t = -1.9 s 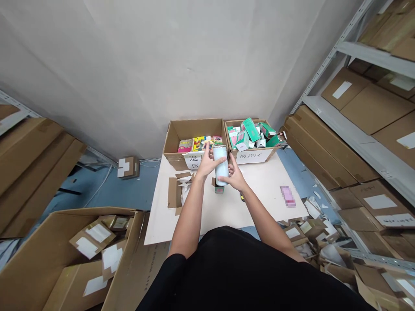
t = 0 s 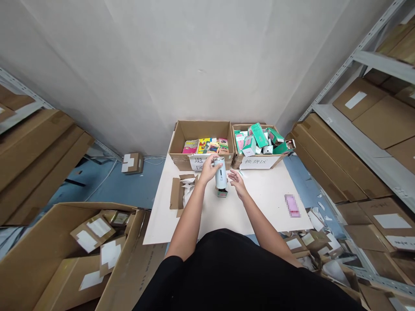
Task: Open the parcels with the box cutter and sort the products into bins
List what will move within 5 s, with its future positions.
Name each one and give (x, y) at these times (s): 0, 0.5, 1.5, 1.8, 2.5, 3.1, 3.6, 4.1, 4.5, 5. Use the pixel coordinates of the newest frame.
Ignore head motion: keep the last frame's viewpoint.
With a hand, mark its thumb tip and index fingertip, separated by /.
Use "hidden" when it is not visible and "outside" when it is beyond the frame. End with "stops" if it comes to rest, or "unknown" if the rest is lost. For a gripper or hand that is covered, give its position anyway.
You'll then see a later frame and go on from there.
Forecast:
light blue tumbler: (220, 174) (219, 178) (220, 187) (220, 187) hidden hidden hidden hidden hidden hidden
small green and white product box: (222, 192) (222, 189) (221, 187) (219, 188) (220, 188) (221, 189) (222, 189) (221, 186) (255, 154) (285, 128)
left hand: (221, 164)/(220, 158) (218, 172)/(216, 168) (221, 191)/(222, 188) (216, 184)/(216, 184) (216, 190)/(219, 186) (218, 191)/(221, 187) (218, 192)/(222, 189) (220, 186)/(219, 181) (253, 155)/(248, 148) (284, 135)/(281, 122)
right hand: (227, 183)/(229, 171) (228, 185)/(228, 187) (226, 186)/(226, 191) (224, 188)/(224, 186) (224, 192)/(225, 187) stops

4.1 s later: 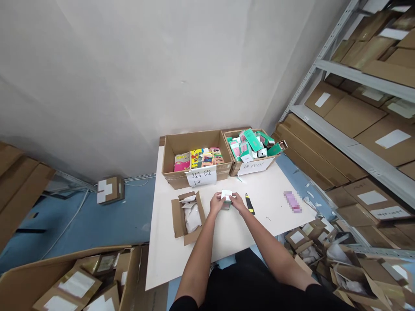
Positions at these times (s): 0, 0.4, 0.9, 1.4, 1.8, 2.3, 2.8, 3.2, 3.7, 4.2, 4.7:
small green and white product box: (226, 198) (254, 160) (276, 132) (262, 134) (265, 137) stops
open cardboard box with white padding: (189, 216) (189, 216) (189, 216) (189, 216) (189, 216) (190, 215) (197, 216) (238, 192) (384, 240) outside hidden
left hand: (226, 198)/(223, 193) (257, 162)/(249, 155) (280, 137)/(275, 126) (264, 143)/(261, 133) (257, 148)/(254, 138) (204, 208)/(204, 197) (197, 238)/(199, 235) (234, 213)/(235, 212) (358, 253)/(359, 252) outside (392, 256)/(403, 246)

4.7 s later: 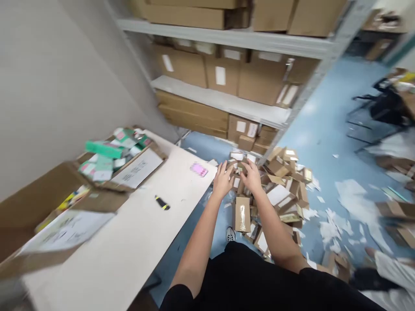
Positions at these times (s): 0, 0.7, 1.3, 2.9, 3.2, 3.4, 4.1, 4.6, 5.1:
small taped parcel with white label: outside outside outside outside outside outside outside (81, 302) hidden
left hand: (231, 177)/(234, 165) (92, 287)/(76, 276) outside outside outside outside outside outside unknown
right hand: (241, 172)/(240, 163) (102, 269)/(86, 263) outside outside outside outside outside (90, 284)/(84, 275) (149, 238)/(147, 233)

